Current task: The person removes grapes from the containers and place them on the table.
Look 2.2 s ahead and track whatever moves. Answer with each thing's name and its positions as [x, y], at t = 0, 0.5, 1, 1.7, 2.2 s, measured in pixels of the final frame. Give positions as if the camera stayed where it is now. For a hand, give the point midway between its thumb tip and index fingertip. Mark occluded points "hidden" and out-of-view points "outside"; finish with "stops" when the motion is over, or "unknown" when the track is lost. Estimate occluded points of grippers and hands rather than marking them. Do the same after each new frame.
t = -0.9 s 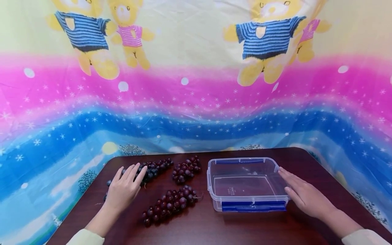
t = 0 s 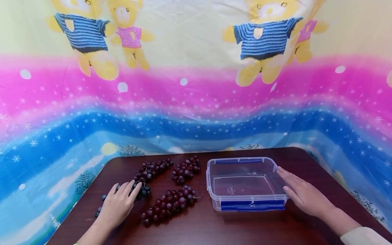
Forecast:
bunch of black grapes: [122, 199] [120, 204] [121, 206] [124, 207] [124, 207]
left hand: [140, 190] [135, 199] [133, 201] [133, 203] [135, 204]

